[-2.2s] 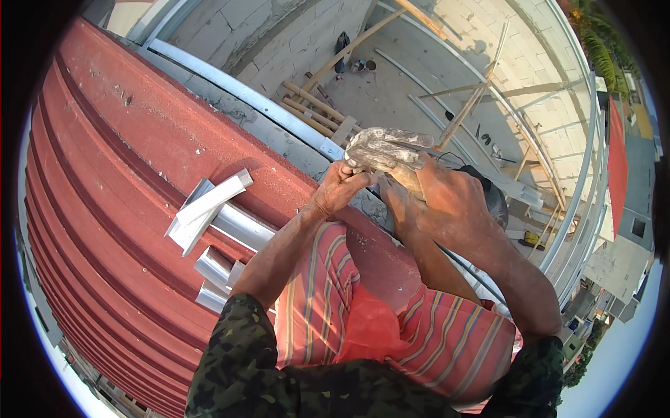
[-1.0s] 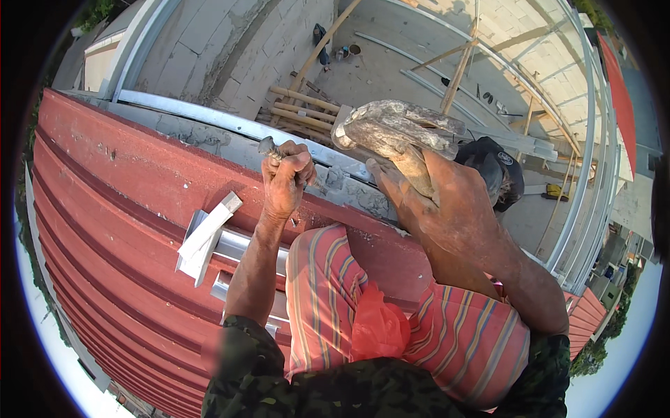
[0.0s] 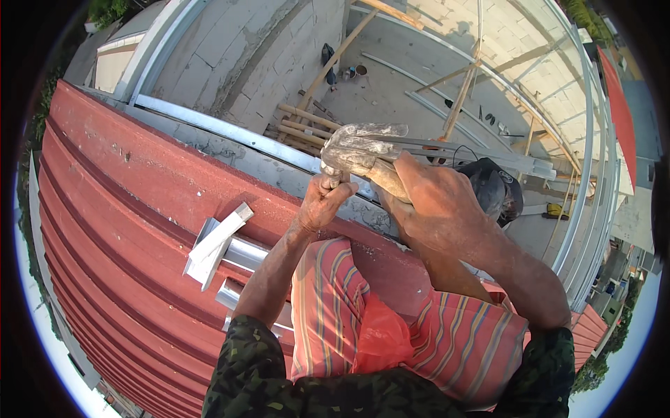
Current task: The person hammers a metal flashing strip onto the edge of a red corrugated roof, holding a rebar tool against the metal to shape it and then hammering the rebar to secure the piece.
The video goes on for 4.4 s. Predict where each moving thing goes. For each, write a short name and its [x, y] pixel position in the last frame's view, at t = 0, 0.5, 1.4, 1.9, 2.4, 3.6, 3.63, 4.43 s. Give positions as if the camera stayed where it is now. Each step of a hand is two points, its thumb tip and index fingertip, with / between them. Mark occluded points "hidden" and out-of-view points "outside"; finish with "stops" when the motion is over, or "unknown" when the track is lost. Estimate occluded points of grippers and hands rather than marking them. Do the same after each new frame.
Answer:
claw hammer with wooden handle: [375, 165] [416, 165] [428, 132] [428, 161] [365, 203] [403, 153] [407, 161] [434, 159]
steel rebar chisel: [331, 182] [276, 175] [308, 193] [313, 202] [317, 204] [311, 200] [309, 202] [303, 159]
left hand: [348, 185]/[344, 194] [284, 171]/[290, 177] [329, 196]/[325, 203] [332, 207]/[331, 211] [334, 205]/[337, 205] [334, 201]/[329, 210] [330, 203]/[325, 213] [317, 156]/[316, 169]
right hand: [394, 189]/[404, 160] [420, 200]/[434, 184] [413, 184]/[425, 151] [391, 225]/[388, 185] [396, 238]/[387, 202] [382, 216]/[388, 196] [376, 220]/[384, 199] [427, 193]/[437, 160]

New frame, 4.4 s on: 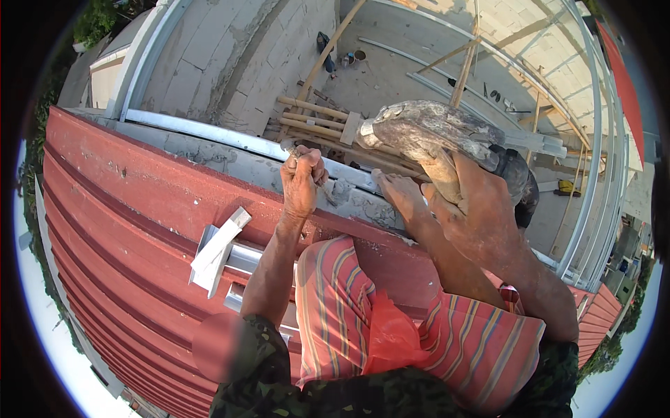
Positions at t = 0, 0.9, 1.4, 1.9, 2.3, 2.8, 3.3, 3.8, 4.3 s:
claw hammer with wooden handle: [438, 152] [437, 175] [435, 196] [436, 193] [435, 182] [427, 167] [428, 154] [485, 80] [503, 42]
steel rebar chisel: [298, 157] [302, 168] [289, 195] [285, 161] [301, 144] [323, 155] [325, 157] [341, 159] [343, 164]
left hand: [313, 152]/[313, 167] [320, 171]/[316, 181] [298, 199]/[297, 203] [295, 160]/[299, 171] [320, 140]/[323, 155] [342, 162]/[334, 169] [345, 165]/[338, 174] [355, 169]/[350, 177] [356, 176]/[349, 183]
right hand: [431, 190]/[441, 153] [437, 209]/[445, 181] [435, 224]/[449, 218] [434, 223]/[446, 215] [436, 214]/[442, 189] [428, 209]/[433, 175] [429, 194]/[433, 162] [444, 139]/[459, 119] [420, 125]/[440, 100]

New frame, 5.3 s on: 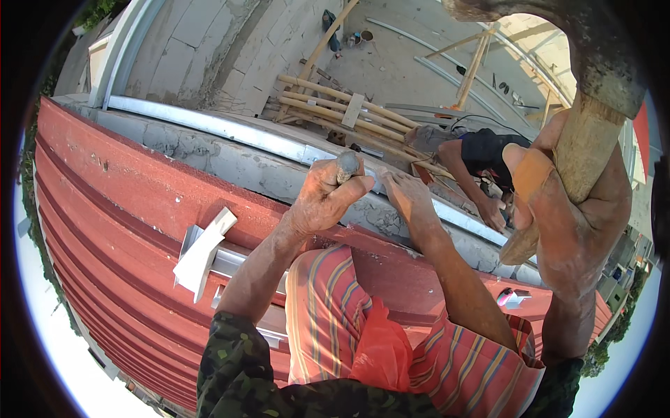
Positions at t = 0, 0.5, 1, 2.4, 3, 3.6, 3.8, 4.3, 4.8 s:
claw hammer with wooden handle: [599, 110] [429, 160] [487, 142] [458, 196] [484, 180] [519, 222] [469, 216] [533, 213] [565, 218]
steel rebar chisel: [347, 169] [358, 169] [329, 157] [371, 176] [351, 172] [377, 206] [366, 190] [386, 270] [399, 268]
left hand: [363, 183]/[353, 190] [383, 179]/[369, 188] [358, 168]/[347, 177] [400, 182]/[394, 182] [372, 187]/[356, 194] [393, 217]/[393, 205] [391, 205]/[390, 202] [407, 268]/[390, 266] [418, 279]/[412, 268]
right hand: [510, 154]/[527, 142] [451, 189]/[460, 165] [470, 192]/[477, 172] [462, 225]/[474, 203] [467, 227]/[483, 199] [466, 251]/[477, 231] [453, 257]/[461, 236] [493, 242]/[510, 234] [519, 244]/[533, 232]

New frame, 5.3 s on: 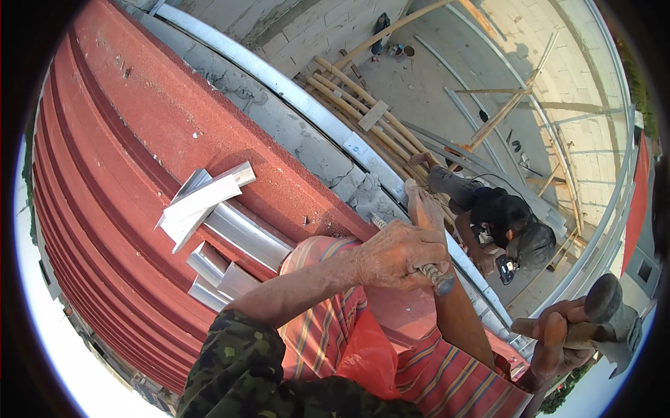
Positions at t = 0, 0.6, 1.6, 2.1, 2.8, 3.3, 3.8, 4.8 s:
claw hammer with wooden handle: [597, 332] [488, 304] [476, 291] [523, 273] [548, 138] [478, 219] [520, 229] [502, 223]
steel rebar chisel: [424, 266] [410, 255] [411, 255] [346, 158] [376, 159] [393, 185] [364, 139] [362, 152]
left hand: [439, 268]/[425, 263] [422, 244]/[408, 240] [419, 254]/[414, 247] [384, 164]/[361, 178] [396, 172]/[381, 184] [424, 197]/[408, 201] [392, 149]/[376, 161] [393, 164]/[372, 176]
right hand: [550, 315]/[560, 307] [494, 309]/[511, 299] [469, 308]/[483, 292] [489, 288]/[501, 273] [511, 188]/[525, 168] [482, 239]/[499, 217] [497, 257]/[520, 235] [485, 253]/[501, 240]

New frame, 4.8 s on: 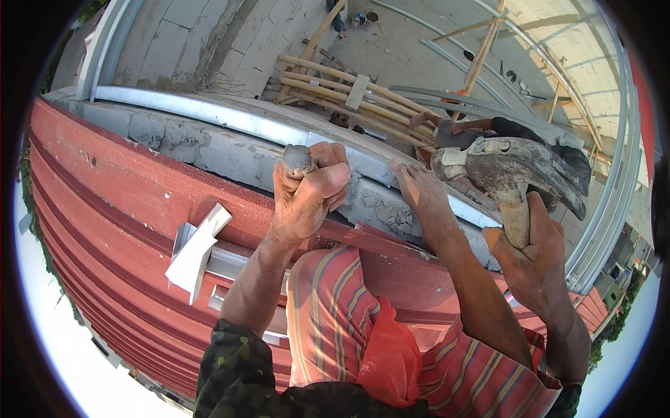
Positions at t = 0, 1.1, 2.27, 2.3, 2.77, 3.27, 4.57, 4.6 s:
claw hammer with wooden handle: [510, 190] [237, 135] [388, 277] [368, 279] [499, 197] [492, 177] [485, 184] [483, 181]
steel rebar chisel: [299, 165] [277, 168] hidden hidden [261, 200] [294, 180] [276, 203] [278, 204]
left hand: [338, 166]/[324, 185] [318, 167]/[312, 192] [360, 212]/[362, 208] [361, 212]/[362, 209] [289, 178]/[284, 211] [335, 167]/[318, 197] [315, 182]/[301, 210] [313, 186]/[299, 213]
right hand: [495, 234]/[513, 212] [346, 185]/[345, 134] [441, 287]/[464, 270] [439, 284]/[460, 271] [491, 249]/[508, 207] [485, 228]/[509, 173] [490, 228]/[505, 185] [481, 227]/[495, 185]

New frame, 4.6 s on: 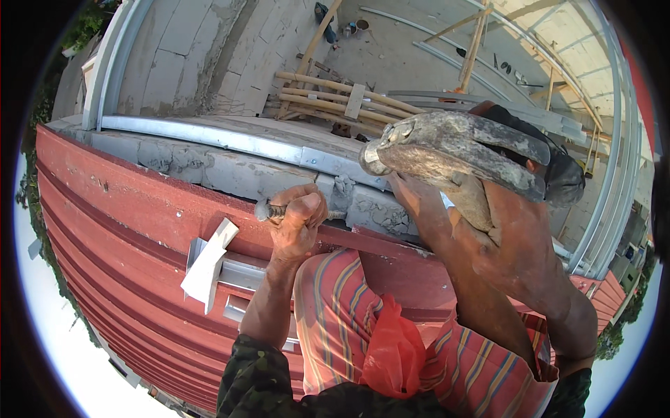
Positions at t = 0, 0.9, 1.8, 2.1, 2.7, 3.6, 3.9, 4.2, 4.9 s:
claw hammer with wooden handle: [459, 176] [443, 201] [432, 217] [426, 212] [463, 166] [461, 143] [479, 56] [414, 102] [415, 124]
steel rebar chisel: [280, 211] [298, 193] [326, 195] [335, 196] [259, 172] [321, 142] [335, 137] [353, 144] [357, 153]
left hand: [309, 193]/[300, 219] [339, 190]/[334, 206] [389, 197]/[377, 201] [369, 190]/[360, 201] [282, 149]/[281, 182] [336, 134]/[336, 148] [355, 138]/[354, 152] [372, 149]/[369, 158] [371, 157]/[367, 165]
right hand: [462, 219]/[470, 178] [445, 242]/[459, 207] [445, 240]/[452, 213] [440, 237]/[453, 210] [462, 213]/[483, 187] [461, 192]/[480, 160] [466, 126]/[478, 85] [439, 163]/[454, 125] [445, 173]/[457, 141]

